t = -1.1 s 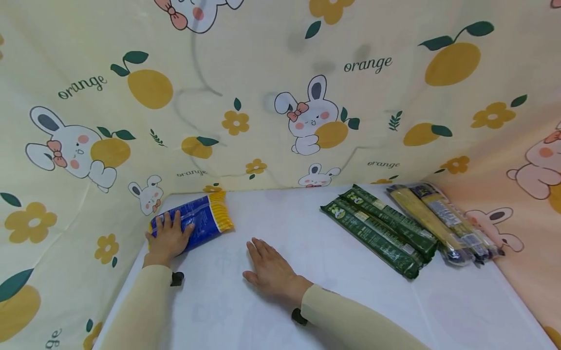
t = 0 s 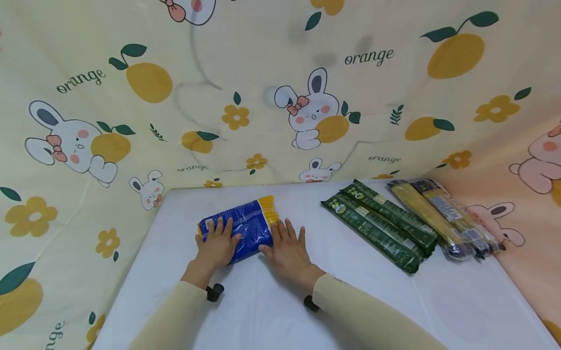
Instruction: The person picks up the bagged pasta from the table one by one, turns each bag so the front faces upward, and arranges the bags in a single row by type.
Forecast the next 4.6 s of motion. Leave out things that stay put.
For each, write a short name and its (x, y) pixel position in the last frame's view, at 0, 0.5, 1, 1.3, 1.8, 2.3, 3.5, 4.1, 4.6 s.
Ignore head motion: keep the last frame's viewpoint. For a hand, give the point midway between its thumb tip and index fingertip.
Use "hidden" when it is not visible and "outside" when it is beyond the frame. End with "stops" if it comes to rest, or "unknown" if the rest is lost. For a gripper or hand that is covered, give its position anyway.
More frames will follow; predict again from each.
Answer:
blue and yellow orecchiette bag: (239, 229) (272, 235) (285, 243) (286, 243) (286, 245) (289, 248) (288, 249) (288, 248) (289, 240)
left hand: (240, 228) (274, 245) (306, 267) (314, 274) (305, 270) (296, 216) (308, 208) (308, 203) (302, 192)
right hand: (271, 234) (300, 218) unknown

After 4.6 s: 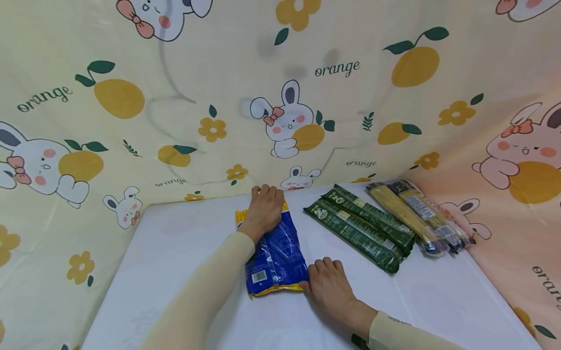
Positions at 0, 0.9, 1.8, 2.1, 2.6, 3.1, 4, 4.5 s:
blue and yellow orecchiette bag: (273, 249) (278, 233) (279, 249) (281, 249) (277, 252) (277, 250) (280, 254) (277, 256)
left hand: (284, 199) (259, 192) (257, 207) (260, 206) (257, 208) (256, 206) (259, 207) (253, 211)
right hand: (314, 280) (304, 270) (274, 292) (266, 297) (296, 271) (308, 280) (311, 285) (311, 285)

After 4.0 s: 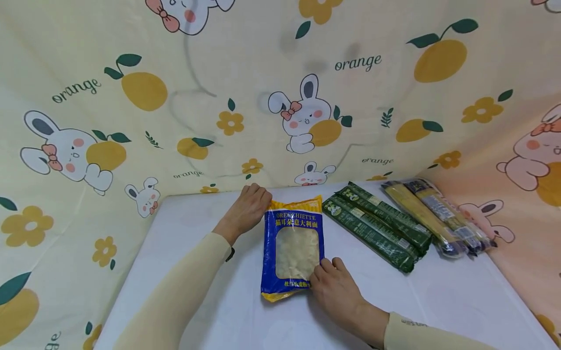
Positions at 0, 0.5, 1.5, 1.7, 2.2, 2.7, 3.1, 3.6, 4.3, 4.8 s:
blue and yellow orecchiette bag: (294, 248) (290, 250) (289, 253) (288, 253) (282, 251) (270, 249) (253, 245) (249, 244) (225, 242) (194, 239)
left hand: (273, 201) (268, 206) (268, 215) (281, 233) (292, 268) (276, 259) (276, 241) (276, 245) (249, 243) (213, 242)
right hand: (324, 281) (324, 280) (320, 282) (318, 267) (306, 261) (289, 259) (274, 256) (279, 254) (323, 239) (366, 234)

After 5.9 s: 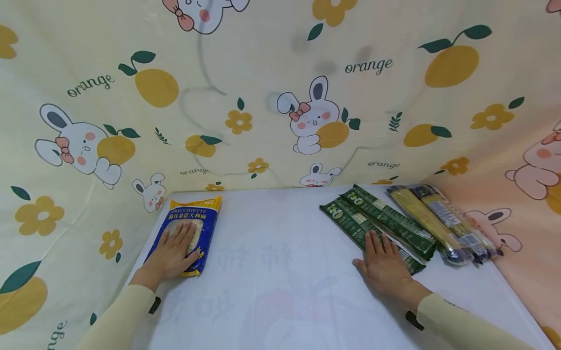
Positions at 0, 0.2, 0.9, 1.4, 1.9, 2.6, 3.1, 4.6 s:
green spaghetti bag with red label: (368, 236) (363, 239) (325, 253) (296, 263) (293, 265) (295, 266) (295, 255) (299, 241)
left hand: (203, 238) (204, 238) (233, 225) (290, 223) (298, 226) (299, 215) (295, 199) (297, 184)
right hand: (366, 247) (360, 253) (317, 278) (284, 291) (298, 289) (314, 297) (320, 295) (319, 282)

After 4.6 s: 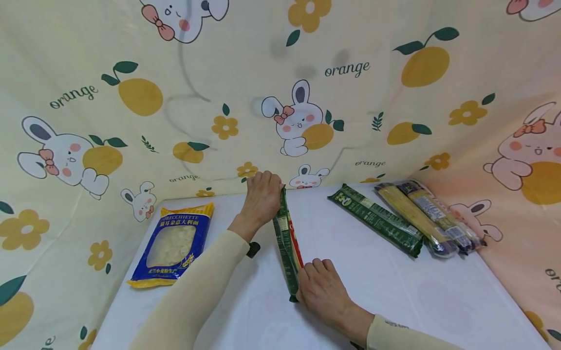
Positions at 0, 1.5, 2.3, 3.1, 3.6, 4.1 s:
green spaghetti bag with red label: (288, 241) (294, 238) (285, 237) (278, 238) (275, 239) (269, 237)
left hand: (285, 185) (294, 186) (285, 189) (275, 191) (269, 191) (261, 190)
right hand: (310, 281) (302, 280) (294, 268) (288, 267) (297, 269) (290, 268)

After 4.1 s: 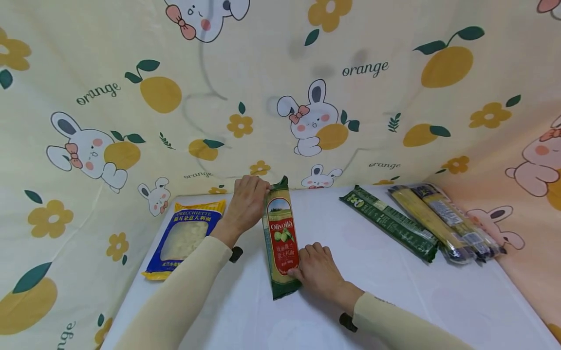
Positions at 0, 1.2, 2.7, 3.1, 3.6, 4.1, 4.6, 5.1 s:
green spaghetti bag with red label: (281, 236) (290, 250) (293, 255) (285, 246) (265, 239) (250, 238) (241, 240) (237, 240)
left hand: (274, 189) (278, 202) (306, 253) (299, 246) (277, 238) (261, 236) (252, 239) (248, 240)
right hand: (301, 267) (308, 275) (306, 298) (297, 287) (274, 277) (259, 275) (255, 279) (307, 245)

